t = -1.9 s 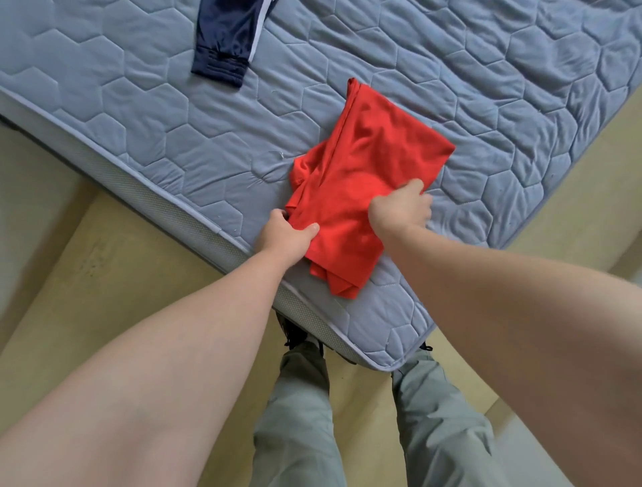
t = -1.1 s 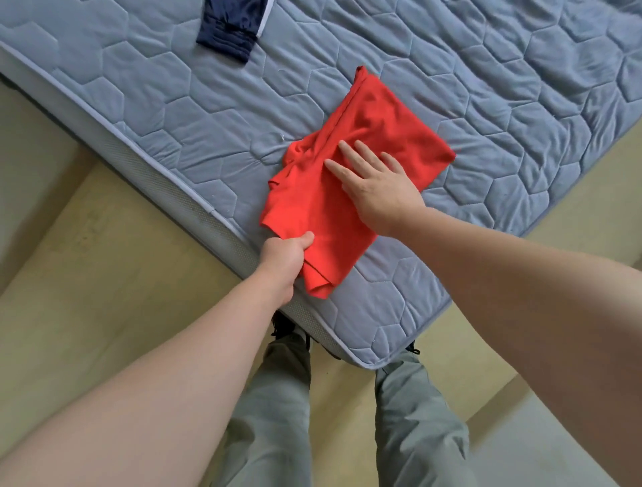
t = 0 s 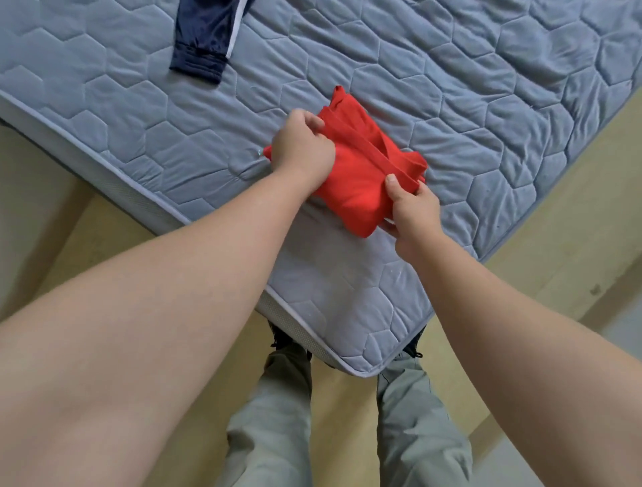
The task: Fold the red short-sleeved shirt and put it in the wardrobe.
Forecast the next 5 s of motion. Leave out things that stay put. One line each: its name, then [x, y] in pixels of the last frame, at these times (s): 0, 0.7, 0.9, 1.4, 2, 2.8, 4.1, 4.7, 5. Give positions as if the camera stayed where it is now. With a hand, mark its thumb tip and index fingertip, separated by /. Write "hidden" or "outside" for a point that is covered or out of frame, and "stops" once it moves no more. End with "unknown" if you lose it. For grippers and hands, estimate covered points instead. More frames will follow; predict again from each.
red short-sleeved shirt: [356, 166] [362, 162] [364, 168] [238, 34] hidden hidden hidden hidden hidden
left hand: [323, 146]/[323, 130] [346, 135]/[310, 124] [353, 137]/[329, 144] unknown
right hand: [388, 175]/[388, 175] [402, 166]/[420, 198] [402, 166]/[395, 198] unknown

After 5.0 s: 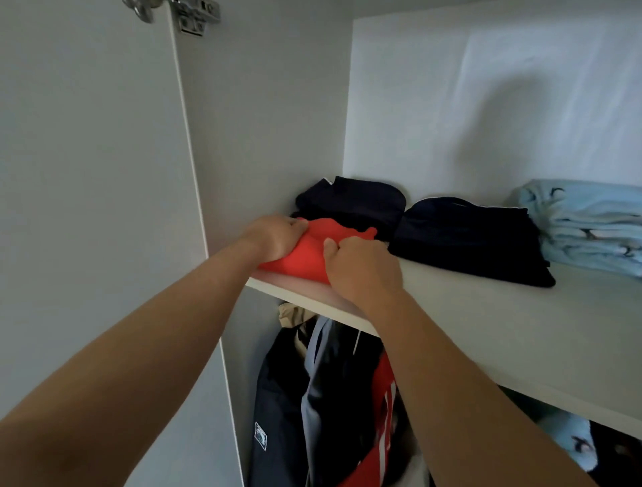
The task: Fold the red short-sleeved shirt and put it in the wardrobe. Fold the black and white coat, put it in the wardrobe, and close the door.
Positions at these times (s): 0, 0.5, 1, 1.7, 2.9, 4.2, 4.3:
red short-sleeved shirt: [313, 249] [272, 255] hidden hidden hidden hidden hidden
left hand: [306, 217]/[300, 227] [385, 240]/[388, 250] unknown
right hand: [330, 237]/[340, 259] [446, 275]/[432, 304] unknown

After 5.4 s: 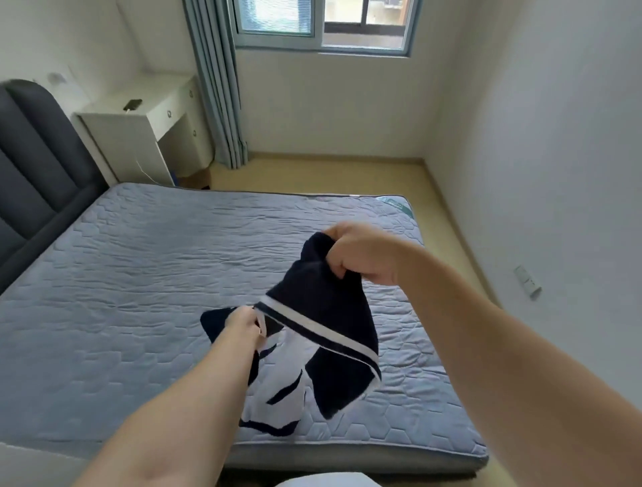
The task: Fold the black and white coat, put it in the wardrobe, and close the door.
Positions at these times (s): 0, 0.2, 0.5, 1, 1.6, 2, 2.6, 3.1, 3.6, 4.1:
black and white zip-up coat: [301, 346] [287, 361] [285, 309] [287, 330] [303, 357] [338, 366] [353, 333] [357, 328] [365, 320] [369, 335]
left hand: [259, 314]/[265, 307] [260, 286]/[266, 274] [292, 245]/[309, 232] [268, 259]/[288, 234] [310, 226]/[280, 244] [275, 211]/[276, 243] [268, 201]/[279, 210] [257, 211]/[267, 208] [283, 217]/[271, 226] [290, 240]/[271, 266]
right hand: [342, 274]/[323, 270] [357, 327]/[335, 335] [343, 311]/[349, 298] [341, 269]/[345, 279] [351, 317]/[357, 279] [432, 245]/[441, 258] [423, 283]/[419, 276] [429, 255]/[455, 253] [464, 242]/[482, 252] [470, 258]/[487, 276]

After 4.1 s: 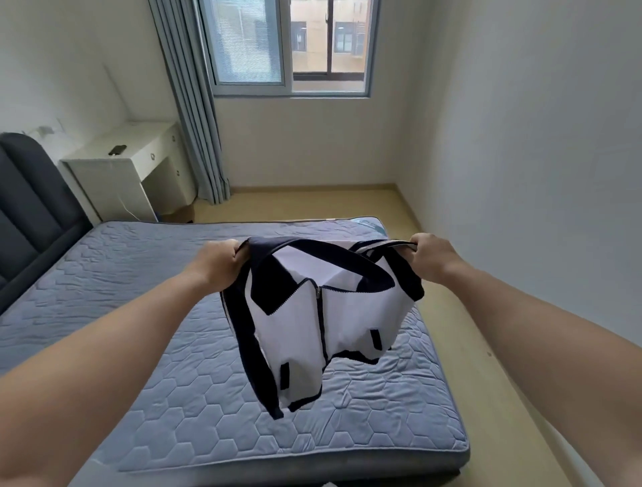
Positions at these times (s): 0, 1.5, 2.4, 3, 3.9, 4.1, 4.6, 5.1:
black and white zip-up coat: [321, 316] [301, 377] [307, 389] [335, 371] [302, 385] stops
left hand: [249, 242]/[235, 264] [261, 317]/[257, 323] [329, 371]/[334, 364] [382, 350]/[370, 355] [320, 431]/[315, 432] [293, 428]/[293, 426] [268, 412]/[266, 406] [254, 423]/[248, 413]
right hand: [398, 246]/[411, 259] [343, 319]/[345, 324] [385, 377]/[389, 383] [369, 376]/[364, 373] [345, 412]/[345, 397] [344, 396]/[348, 385] [343, 391]/[345, 376] [345, 379]/[346, 368]

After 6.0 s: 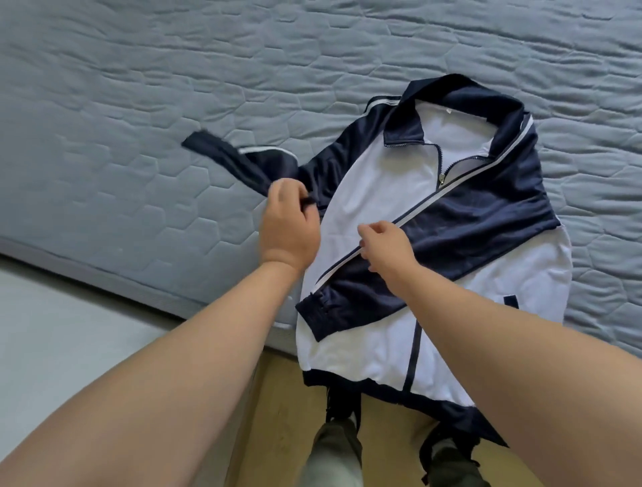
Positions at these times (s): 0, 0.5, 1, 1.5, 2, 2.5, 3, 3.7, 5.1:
black and white zip-up coat: [436, 246] [432, 251] [437, 249] [443, 246] [439, 238] [429, 234] [432, 240] [435, 245] [435, 239]
left hand: [304, 207]/[301, 199] [377, 308]/[392, 307] [377, 213]/[368, 213] [419, 253]/[416, 265] [368, 237]/[374, 224] [347, 206]/[338, 184] [333, 219]/[333, 212] [375, 235]/[366, 211] [389, 116]/[392, 111]
right hand: [361, 226]/[360, 234] [484, 217]/[439, 234] [444, 276]/[440, 278] [457, 279]/[460, 229] [457, 267]/[464, 245] [453, 247]/[452, 227] [492, 319]/[495, 318] [522, 346]/[529, 337] [540, 147]/[544, 134]

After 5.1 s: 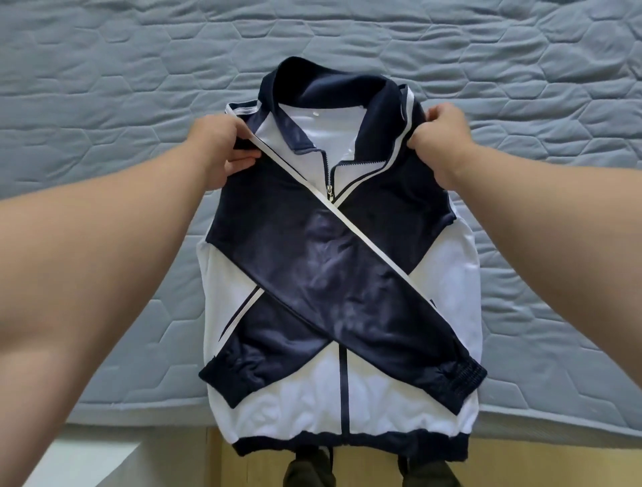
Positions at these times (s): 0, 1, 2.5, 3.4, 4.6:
black and white zip-up coat: [336, 261] [341, 339] [338, 352] [341, 349] [341, 334]
left hand: [246, 137]/[250, 131] [272, 381]/[267, 369] [293, 410]/[298, 412] [300, 427]/[304, 424] [302, 353]/[300, 363]
right hand: [414, 140]/[414, 125] [420, 378]/[411, 361] [397, 471]/[375, 408] [405, 471]/[396, 451] [438, 375]/[447, 356]

